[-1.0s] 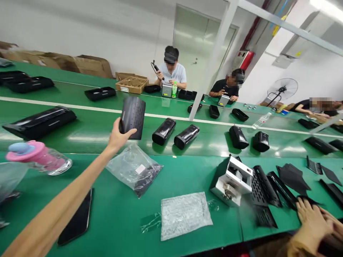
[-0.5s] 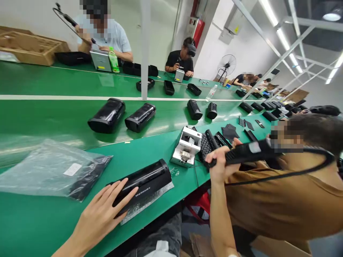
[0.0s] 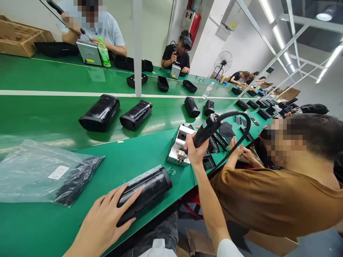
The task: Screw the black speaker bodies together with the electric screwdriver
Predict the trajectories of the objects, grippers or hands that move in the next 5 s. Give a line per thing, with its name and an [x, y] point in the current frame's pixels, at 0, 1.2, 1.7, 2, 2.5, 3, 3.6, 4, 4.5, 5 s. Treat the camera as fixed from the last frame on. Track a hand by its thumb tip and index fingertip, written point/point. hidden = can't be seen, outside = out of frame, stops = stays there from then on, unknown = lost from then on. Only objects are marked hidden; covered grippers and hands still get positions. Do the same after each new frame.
black speaker body: [140, 193] [140, 198] [140, 199] [141, 198] [134, 201] [132, 204] [136, 202] [135, 203] [132, 197] [132, 198]
black electric screwdriver: hidden [179, 147] [190, 158] [201, 155] [226, 149] [205, 130] [179, 137] [174, 142] [180, 158] [191, 201]
left hand: [126, 208]/[140, 189] [127, 212]/[140, 193] [128, 213]/[139, 194] [128, 213]/[139, 194] [121, 209]/[114, 186] [117, 217]/[101, 192] [120, 219]/[108, 192] [121, 219]/[108, 193] [119, 206]/[124, 193] [130, 215]/[135, 219]

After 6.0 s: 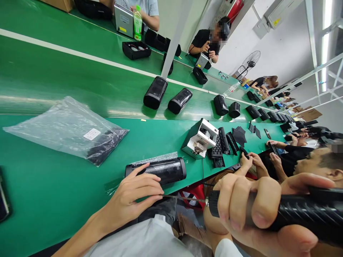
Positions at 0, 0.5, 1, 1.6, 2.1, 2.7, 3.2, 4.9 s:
black speaker body: [156, 173] [156, 175] [153, 177] [152, 177] [152, 178] [153, 176] [150, 178] [156, 176]
black electric screwdriver: [289, 211] [253, 154] [235, 127] [221, 135] [211, 140] [240, 132] [237, 127] [286, 150]
left hand: [158, 193]/[161, 198] [148, 186]/[147, 163] [140, 185]/[137, 165] [139, 187]/[137, 171] [138, 189]/[134, 170] [137, 187]/[132, 165] [140, 191]/[130, 162] [132, 175]/[127, 163]

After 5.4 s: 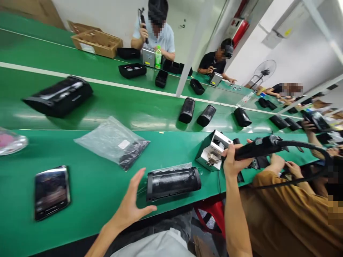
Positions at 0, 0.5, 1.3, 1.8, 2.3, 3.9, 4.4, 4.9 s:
black speaker body: [174, 183] [170, 183] [164, 183] [166, 185] [169, 181] [169, 177] [171, 175] [170, 178]
black electric screwdriver: [253, 149] [268, 148] [183, 135] [239, 143] [315, 154] [235, 173] [229, 173] [246, 140]
left hand: [151, 203]/[139, 173] [159, 197]/[148, 167] [161, 199]/[152, 170] [160, 199]/[153, 174] [155, 191]/[149, 173] [155, 189]/[148, 176] [155, 189]/[147, 176] [154, 187]/[148, 171]
right hand: [230, 142]/[244, 141] [220, 146]/[226, 145] [144, 149]/[157, 132] unknown

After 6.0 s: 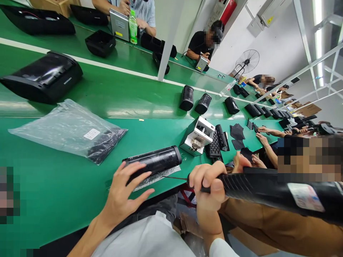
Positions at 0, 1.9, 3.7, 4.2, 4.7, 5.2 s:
black speaker body: [152, 163] [152, 170] [155, 166] [154, 170] [158, 168] [145, 169]
black electric screwdriver: [268, 188] hidden [227, 193] [186, 178] [223, 150] [251, 129]
left hand: [148, 184]/[148, 173] [137, 182]/[131, 164] [140, 181]/[133, 162] [140, 183]/[133, 163] [143, 186]/[133, 165] [135, 180]/[127, 159]

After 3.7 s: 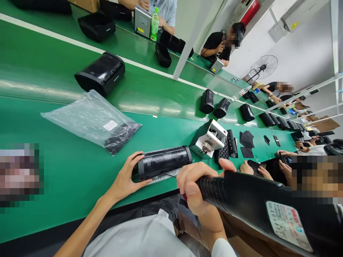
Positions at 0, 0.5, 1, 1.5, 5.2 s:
black speaker body: [162, 163] [162, 167] [166, 166] [152, 165] [169, 96]
black electric screwdriver: [263, 207] [203, 181] [242, 157] [271, 139] hidden
right hand: [185, 183]/[214, 162] [162, 176]/[171, 170] unknown

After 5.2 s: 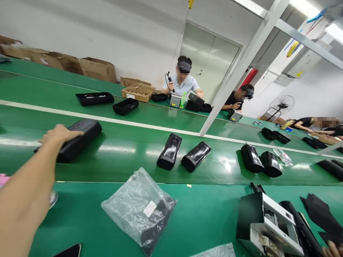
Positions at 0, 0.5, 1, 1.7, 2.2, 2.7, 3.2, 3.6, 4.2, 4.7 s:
black speaker body: hidden hidden [177, 194] outside outside outside outside outside outside outside

